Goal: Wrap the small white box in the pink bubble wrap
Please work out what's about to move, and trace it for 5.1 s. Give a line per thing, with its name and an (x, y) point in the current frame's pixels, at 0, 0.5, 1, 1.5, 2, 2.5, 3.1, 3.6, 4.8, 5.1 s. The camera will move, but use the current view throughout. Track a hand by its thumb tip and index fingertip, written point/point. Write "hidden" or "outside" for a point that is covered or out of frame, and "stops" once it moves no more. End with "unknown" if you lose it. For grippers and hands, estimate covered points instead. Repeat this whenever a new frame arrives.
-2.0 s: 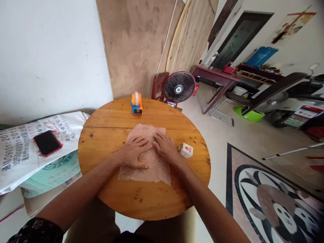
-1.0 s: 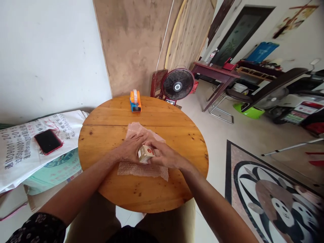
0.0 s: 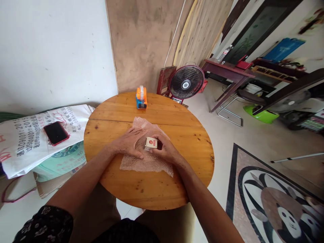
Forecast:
pink bubble wrap sheet: (148, 147) (148, 147) (148, 147) (153, 142) (154, 137) (152, 137) (149, 139) (145, 137) (148, 136) (152, 137)
left hand: (143, 159)/(147, 131) (143, 156)/(147, 131) (134, 177)/(143, 167) (144, 154)/(143, 157) (148, 137)/(147, 139) (149, 137)/(147, 138) (146, 137)/(143, 138) (139, 139)/(129, 141) (147, 138)/(143, 139) (149, 140)/(146, 141)
right hand: (150, 150)/(149, 140) (150, 151)/(149, 139) (156, 133)/(151, 122) (151, 126)/(146, 123) (166, 129)/(155, 126) (158, 138)/(154, 136) (151, 143)/(149, 140) (150, 142)/(145, 134) (149, 141)/(141, 138) (151, 142)/(143, 135)

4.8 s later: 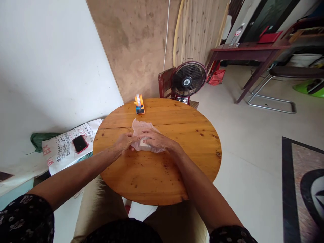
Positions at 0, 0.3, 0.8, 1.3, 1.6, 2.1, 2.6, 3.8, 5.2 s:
pink bubble wrap sheet: (146, 137) (149, 138) (150, 138) (153, 139) (154, 137) (156, 139) (156, 138) (153, 137) (151, 136)
left hand: (141, 138)/(138, 140) (143, 140)/(140, 141) (145, 140)/(144, 145) (145, 143)/(147, 145) (144, 142)/(147, 144) (145, 143)/(146, 145) (145, 144)/(152, 141) (146, 144)/(152, 142) (147, 144)/(148, 131)
right hand: (145, 141)/(137, 139) (145, 141)/(139, 137) (144, 142)/(142, 137) (147, 138)/(142, 136) (150, 134)/(150, 135) (149, 123)/(149, 117) (157, 121)/(156, 119) (150, 137)/(153, 133) (149, 126)/(153, 125)

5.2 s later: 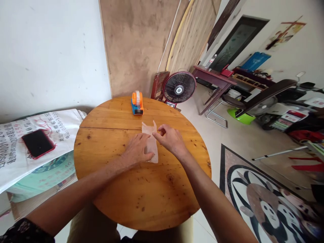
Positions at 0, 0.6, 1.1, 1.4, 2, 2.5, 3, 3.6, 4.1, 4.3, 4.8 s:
left hand: (151, 154)/(151, 138) (153, 154)/(153, 145) (153, 153)/(157, 144) (153, 153)/(156, 147) (153, 154)/(156, 148) (153, 154)/(157, 148) (153, 154)/(157, 148) (154, 151)/(155, 153) (151, 152)/(155, 150) (150, 151)/(155, 149) (148, 151)/(146, 139)
right hand: (155, 133)/(157, 132) (154, 124)/(157, 132) (155, 134)/(151, 135) (154, 131)/(157, 132) (152, 130)/(152, 131) (152, 132)/(151, 130) (151, 132)/(149, 131) (149, 132)/(153, 134) (150, 130)/(152, 132) (151, 130)/(154, 132) (155, 142)/(158, 144)

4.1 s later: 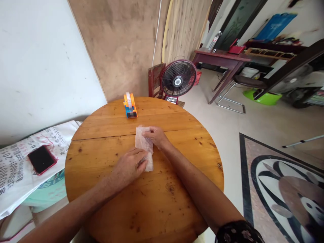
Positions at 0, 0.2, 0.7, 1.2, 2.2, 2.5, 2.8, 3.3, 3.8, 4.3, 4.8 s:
small white box with red print: (147, 161) (146, 161) (142, 166) (144, 171) (139, 175) (142, 171) (143, 167) (143, 160) (141, 161) (140, 164) (141, 166)
pink bubble wrap sheet: (145, 148) (144, 148) (143, 153) (145, 163) (140, 169) (143, 163) (144, 159) (144, 155) (142, 155) (142, 158) (143, 160)
left hand: (144, 159)/(149, 156) (144, 158)/(149, 154) (141, 158)/(138, 145) (139, 160)/(140, 158) (135, 168)/(143, 162) (140, 167)/(141, 158) (144, 157)/(145, 154) (142, 149)/(146, 146) (143, 159)/(146, 146) (142, 158)/(146, 150) (143, 162)/(147, 153)
right hand: (143, 133)/(145, 135) (141, 135)/(146, 136) (144, 149)/(148, 150) (147, 164)/(141, 163) (148, 171)/(139, 170) (149, 164)/(143, 161) (146, 153)/(146, 155) (143, 161)/(142, 147) (142, 159)/(141, 148) (151, 154)/(147, 142) (153, 152)/(148, 148)

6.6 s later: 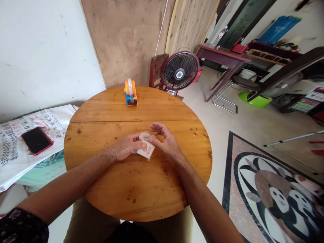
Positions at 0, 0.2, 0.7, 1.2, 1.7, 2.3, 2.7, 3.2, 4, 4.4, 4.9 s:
small white box with red print: (145, 148) (147, 150) (147, 150) (146, 149) (146, 144) (143, 143) (139, 141) (139, 140) stops
pink bubble wrap sheet: (145, 146) (147, 148) (147, 148) (146, 147) (146, 142) (143, 141) (139, 141) stops
left hand: (148, 147)/(151, 140) (150, 149)/(152, 142) (150, 150)/(153, 143) (148, 149)/(153, 141) (148, 143)/(149, 137) (143, 140)/(145, 136) (140, 136)/(141, 137) (137, 135)/(139, 136) (137, 134)/(139, 134) (136, 135)/(137, 126) (137, 135)/(138, 124)
right hand: (148, 138)/(151, 125) (148, 140)/(148, 128) (155, 130)/(153, 127) (157, 130)/(155, 130) (154, 129)/(151, 132) (148, 129)/(146, 131) (144, 133)/(140, 135) (144, 136)/(138, 136) (152, 132)/(149, 130) (142, 146)/(144, 125) (141, 147)/(142, 127)

